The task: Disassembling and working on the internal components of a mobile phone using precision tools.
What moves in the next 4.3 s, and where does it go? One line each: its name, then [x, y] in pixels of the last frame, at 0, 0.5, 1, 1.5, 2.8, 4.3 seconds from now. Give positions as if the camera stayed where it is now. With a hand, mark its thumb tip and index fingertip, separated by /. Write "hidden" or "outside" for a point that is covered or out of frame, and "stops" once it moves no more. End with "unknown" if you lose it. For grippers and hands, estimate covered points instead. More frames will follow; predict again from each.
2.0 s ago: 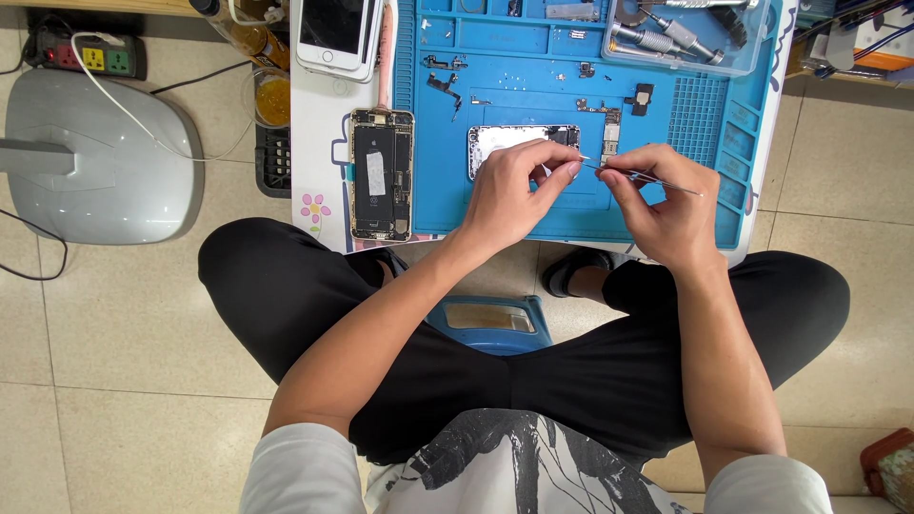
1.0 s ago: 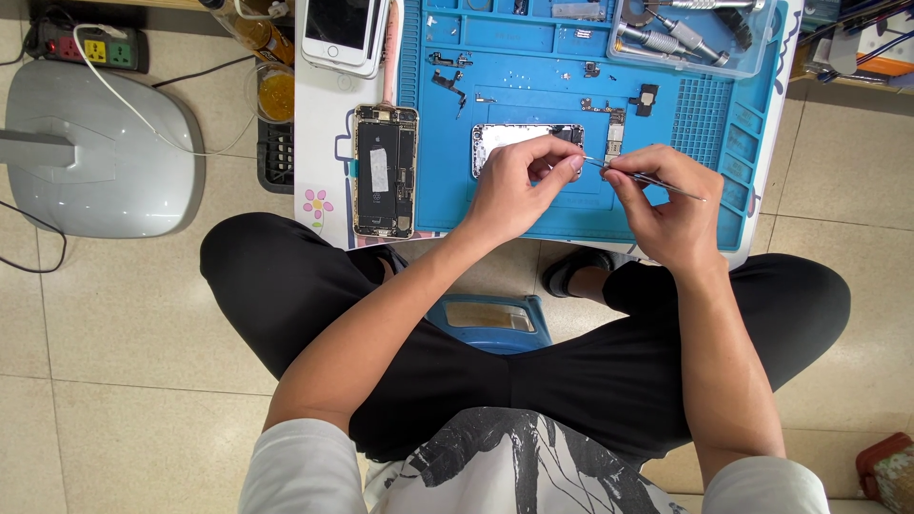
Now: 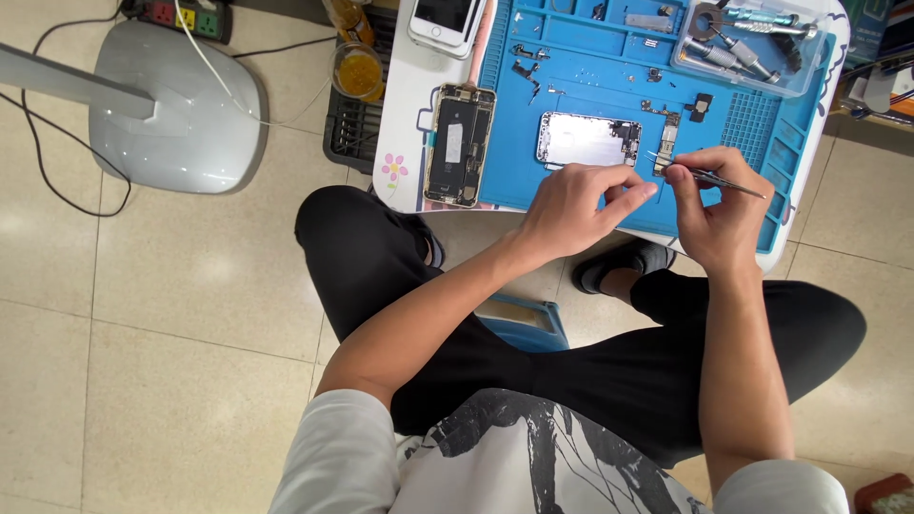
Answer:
metal tweezers: [706, 176] [707, 189] [723, 197] [735, 188] [717, 195] [714, 189]
left hand: [648, 192]/[637, 199] [639, 246]/[627, 250] [647, 264]/[633, 261] [638, 231]/[620, 232] [632, 331]/[616, 328] [639, 379]/[634, 365]
right hand: [671, 168]/[681, 164] [668, 174]/[683, 175] [692, 184]/[702, 184] [695, 171]/[708, 171] [675, 180]/[675, 185] [670, 172]/[672, 178]

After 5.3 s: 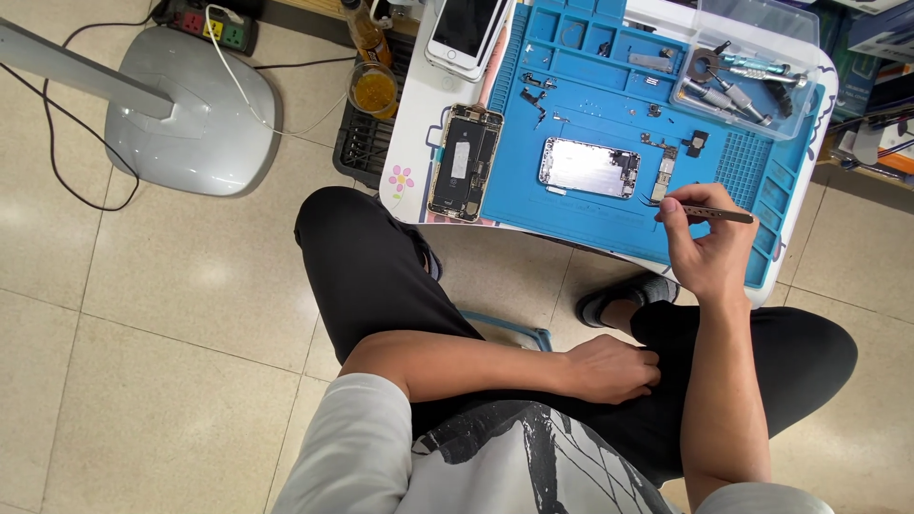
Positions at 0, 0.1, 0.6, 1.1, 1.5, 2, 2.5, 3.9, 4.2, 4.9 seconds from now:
left hand: [640, 391]/[642, 382] [643, 390]/[643, 377] [642, 392]/[643, 377] [642, 391]/[646, 378] [483, 345]/[523, 314] [322, 105]/[318, 112] [300, 65]/[285, 52] [331, 308]/[334, 309] [340, 335]/[351, 329] [605, 412]/[606, 405]
right hand: [665, 201]/[671, 200] [663, 200]/[671, 199] [662, 199]/[678, 193] [664, 197]/[677, 195] [676, 194]/[688, 195] [669, 209]/[676, 205] [666, 201]/[673, 197] [671, 198]/[677, 191] [673, 195]/[684, 187] [691, 194]/[701, 192]

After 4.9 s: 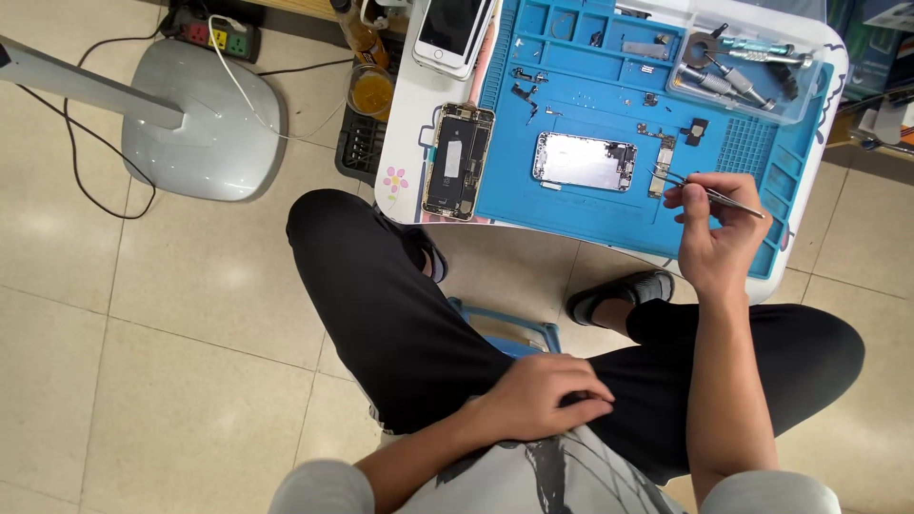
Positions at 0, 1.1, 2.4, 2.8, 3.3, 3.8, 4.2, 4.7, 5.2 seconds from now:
metal tweezers: [710, 194] [672, 190] [636, 202] [635, 201] [695, 196] [682, 204] [678, 205] [701, 208] [692, 213]
left hand: [602, 408]/[604, 402] [696, 380]/[672, 370] [618, 379]/[619, 366] [620, 373]/[620, 360] [619, 206]/[617, 193] [615, 195]/[617, 191] [613, 193]/[614, 191] [620, 194]/[622, 184] [621, 198]/[630, 190]
right hand: [687, 183]/[697, 181] [645, 184]/[652, 184] [620, 195]/[622, 199] [621, 194]/[620, 201] [668, 183]/[661, 186] [650, 191]/[645, 195] [646, 192]/[645, 192] [661, 195]/[672, 193] [655, 199]/[657, 203]

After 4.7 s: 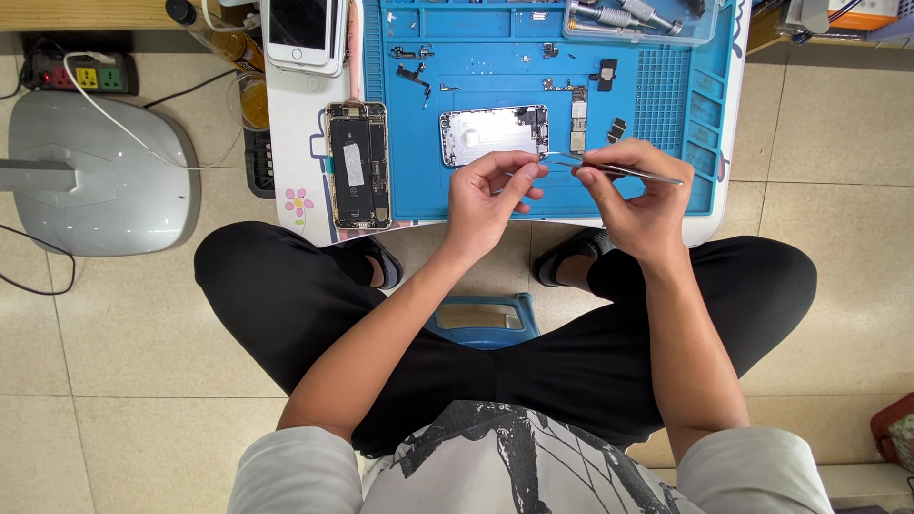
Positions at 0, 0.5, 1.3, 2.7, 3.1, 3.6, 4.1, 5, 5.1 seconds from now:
metal tweezers: [617, 170] [608, 177] [605, 175] [585, 124] [583, 126] [582, 127] [586, 124] [578, 126] [579, 126]
left hand: [535, 169]/[537, 157] [536, 174]/[542, 163] [535, 174]/[544, 165] [550, 177]/[537, 136] stops
right hand: [573, 164]/[584, 159] [567, 170]/[570, 174] [566, 169]/[569, 173] [568, 123]/[559, 124] stops

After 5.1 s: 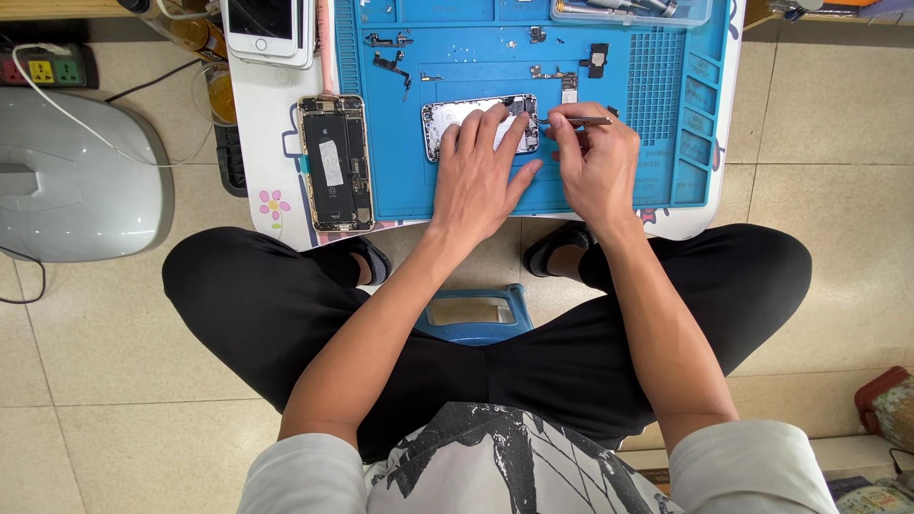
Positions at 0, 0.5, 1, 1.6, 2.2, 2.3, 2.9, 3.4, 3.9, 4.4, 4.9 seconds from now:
metal tweezers: [574, 121] [573, 119] [592, 115] [693, 97] [674, 110] stops
silver precision screwdriver: [646, 3] [646, 3] [646, 3] [646, 3] [646, 3] [646, 3] outside [637, 65] [574, 87] [566, 89] [560, 92]
left hand: [540, 157]/[525, 119] [541, 158]/[527, 122] [539, 159]/[527, 122] [542, 161]/[522, 117] [539, 173]/[526, 116] [540, 176]/[527, 116] [542, 178]/[519, 121] [541, 174]/[520, 119] stops
right hand: [558, 114]/[548, 115] [559, 114]/[549, 115] [572, 104]/[564, 107] [687, 96]/[681, 78] [682, 72]/[682, 69] [678, 29]/[674, 29] outside [584, 90]/[593, 79] [555, 105]/[559, 88] [544, 110]/[547, 97] [544, 112]/[544, 97]

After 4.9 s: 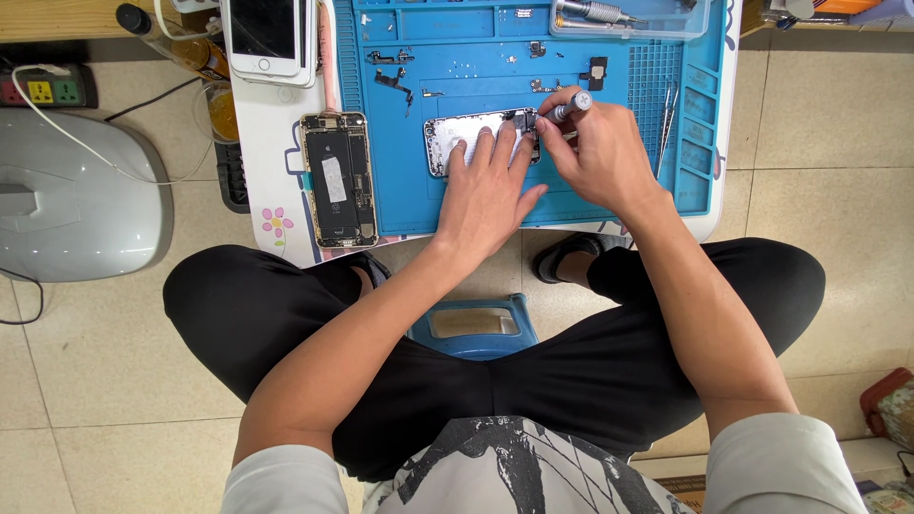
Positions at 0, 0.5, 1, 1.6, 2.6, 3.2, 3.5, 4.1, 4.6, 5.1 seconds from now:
silver precision screwdriver: [564, 110] [558, 110] [556, 111] [551, 111] [545, 109] [542, 109] [542, 110] [550, 112] [520, 126] [518, 133]
right hand: [545, 125]/[544, 110] [542, 123]/[542, 91] [557, 102]/[549, 91] [539, 100]/[553, 99] [547, 99]/[540, 97] [539, 97]/[541, 97] [547, 99]/[536, 95] [553, 92]/[541, 82] [542, 101]/[528, 91] [535, 93]/[525, 91]

